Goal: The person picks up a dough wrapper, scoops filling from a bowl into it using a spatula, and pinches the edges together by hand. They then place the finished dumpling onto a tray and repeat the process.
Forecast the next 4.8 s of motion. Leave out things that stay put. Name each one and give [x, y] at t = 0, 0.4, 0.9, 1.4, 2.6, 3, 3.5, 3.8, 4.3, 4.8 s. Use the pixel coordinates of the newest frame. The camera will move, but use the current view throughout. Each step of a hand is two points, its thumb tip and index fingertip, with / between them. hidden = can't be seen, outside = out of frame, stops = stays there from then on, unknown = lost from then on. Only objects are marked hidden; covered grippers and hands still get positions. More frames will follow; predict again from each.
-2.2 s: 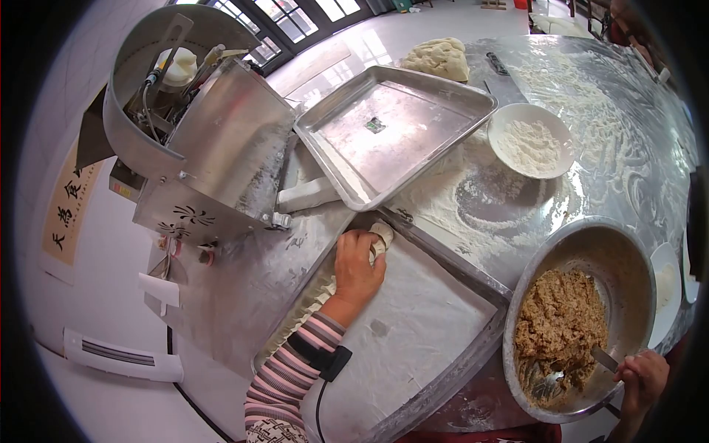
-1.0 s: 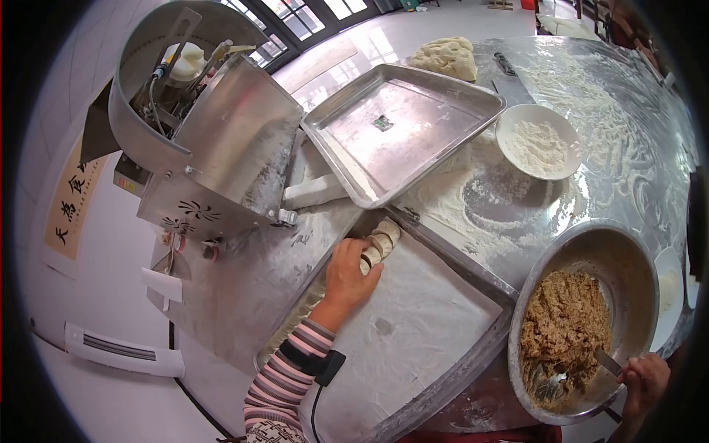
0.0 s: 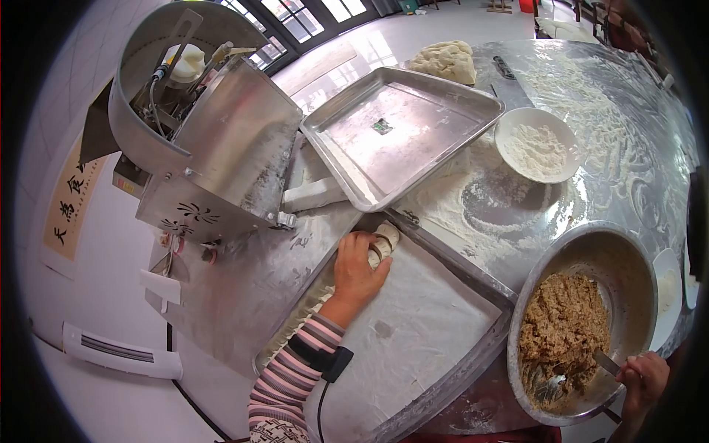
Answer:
left hand: [386, 260]/[374, 240] [387, 258]/[373, 242] [395, 251]/[374, 228] [395, 247]/[375, 223] [389, 266]/[378, 242] [388, 265]/[383, 240] [380, 268]/[365, 247] [388, 260]/[366, 236] [385, 254]/[369, 229] [387, 264]/[368, 231]

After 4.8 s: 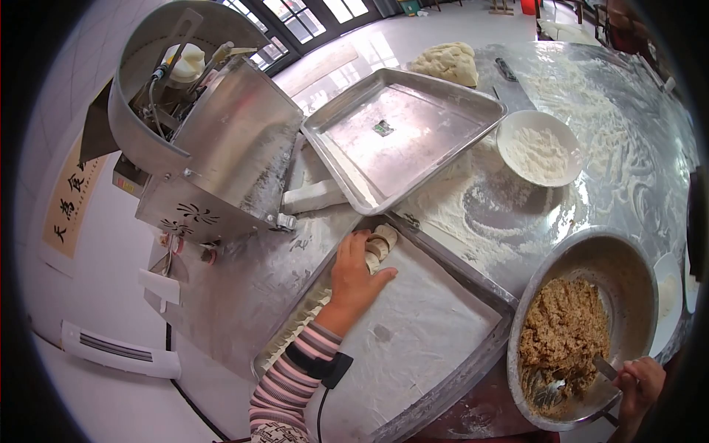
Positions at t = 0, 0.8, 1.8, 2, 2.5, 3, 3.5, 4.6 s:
metal spatula: [606, 369] [607, 368] [607, 369] [607, 369] [607, 369] [606, 369] [614, 380] [617, 386]
left hand: [387, 267]/[369, 234] [354, 271]/[359, 264] [380, 272]/[365, 253] [378, 270]/[366, 252] [376, 271]/[366, 254] [379, 272]/[366, 254] [298, 283]/[286, 267] outside
right hand: [627, 375]/[631, 366] [629, 373]/[634, 365] [629, 372]/[632, 366] [628, 373]/[632, 366] [627, 374]/[632, 366] [626, 375]/[630, 368] [636, 409]/[639, 406] [664, 306]/[670, 289]

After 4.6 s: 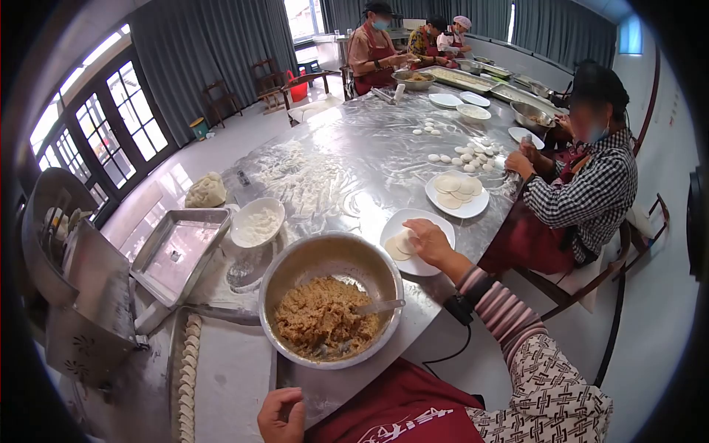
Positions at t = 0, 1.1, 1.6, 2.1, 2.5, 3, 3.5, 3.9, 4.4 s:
metal spatula: [379, 307] [379, 307] [379, 307] [373, 309] [368, 311] [353, 327] [342, 340] [340, 342] [337, 344]
round dough wrapper: [401, 244] [400, 246] [348, 271] [291, 352] [277, 382] [291, 396] [293, 400] [296, 400] [300, 398]
left hand: [300, 404]/[299, 393] [318, 393]/[317, 381] [302, 337]/[327, 329] [270, 347]/[276, 334] [283, 379]/[267, 364] [293, 391]/[294, 385] stops
right hand: [409, 240]/[405, 227] [410, 245]/[409, 243] [355, 275]/[360, 270] [354, 349]/[349, 340] [377, 315]/[380, 301] [363, 323]/[357, 319] [340, 343]/[334, 339] [346, 345]/[337, 342] [343, 341]/[340, 339]

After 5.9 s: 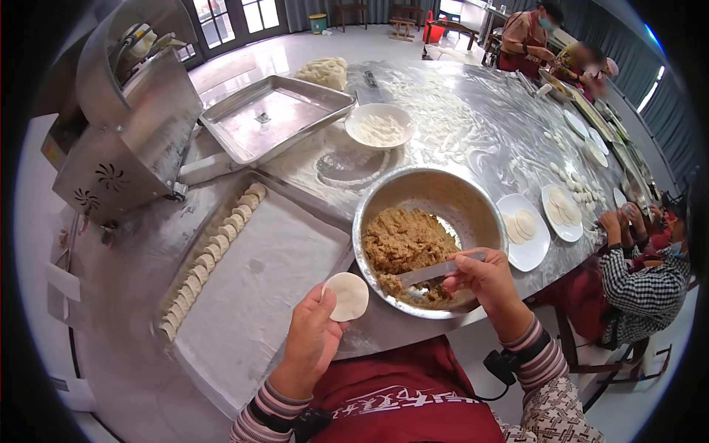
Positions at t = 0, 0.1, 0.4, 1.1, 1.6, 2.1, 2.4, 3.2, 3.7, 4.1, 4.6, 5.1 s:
metal spatula: [432, 271] [435, 268] [433, 293] [414, 320] [442, 292] [432, 281] [428, 276] [417, 295] [399, 336] [409, 328] [422, 307] [452, 286]
round dough wrapper: [345, 297] [349, 293] [383, 284] [383, 284] [352, 291] [346, 304] [346, 308] [360, 301] [369, 293] [384, 306] [389, 313] [392, 311]
left hand: [331, 289]/[346, 281] [332, 284]/[349, 276] [351, 265]/[386, 261] [344, 266]/[386, 260] [310, 276]/[352, 269] [307, 290]/[343, 285] [310, 293]/[342, 289] [331, 286]/[363, 280] [337, 277]/[374, 270] [347, 283]/[390, 281] [354, 284]/[400, 289] [357, 284]/[402, 290]
right hand: [462, 257]/[453, 260] [465, 254]/[454, 257] [469, 297]/[463, 289] [445, 343]/[442, 338] [472, 292]/[468, 285] [441, 290]/[439, 285] [440, 281]/[439, 276] [461, 291]/[454, 284] [432, 356]/[430, 354] [468, 314]/[463, 309] [472, 276]/[465, 277] [492, 261]/[485, 262]

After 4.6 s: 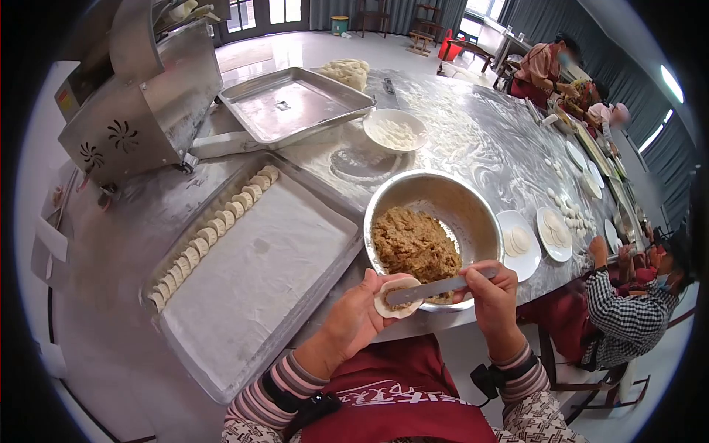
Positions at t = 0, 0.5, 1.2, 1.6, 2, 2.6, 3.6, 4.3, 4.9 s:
metal spatula: [438, 287] [460, 274] [485, 274] stops
round dough wrapper: [398, 298] [400, 297] [414, 300] [414, 306] [409, 306] [402, 307] [403, 310] [400, 306] [406, 305]
left hand: [369, 267]/[409, 277] [372, 267]/[410, 279] [383, 273]/[419, 280] [405, 300]/[424, 290] [411, 312]/[407, 280] [411, 316]/[411, 293] [409, 318]/[412, 296] [407, 313]/[405, 293] [406, 312]/[407, 292]
right hand: [477, 270]/[470, 271] [494, 260]/[487, 261] [463, 301]/[479, 282] [422, 317]/[427, 310] [421, 316]/[423, 294] [421, 313]/[425, 302] stops

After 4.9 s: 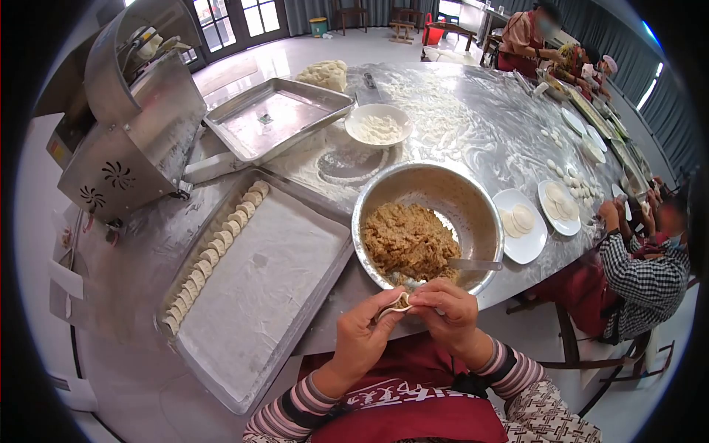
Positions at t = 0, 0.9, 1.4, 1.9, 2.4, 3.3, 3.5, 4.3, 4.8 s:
metal spatula: [474, 265] [474, 265] [474, 265] [474, 265] [474, 265] [474, 265] [474, 265] [465, 264] [485, 283]
right hand: [412, 307]/[414, 295] [408, 306]/[413, 296] [405, 304]/[414, 296] [407, 308]/[415, 297] [405, 306]/[412, 298] [401, 306]/[406, 297] [401, 308]/[402, 304] [479, 265]/[485, 260] [520, 285]/[512, 280]

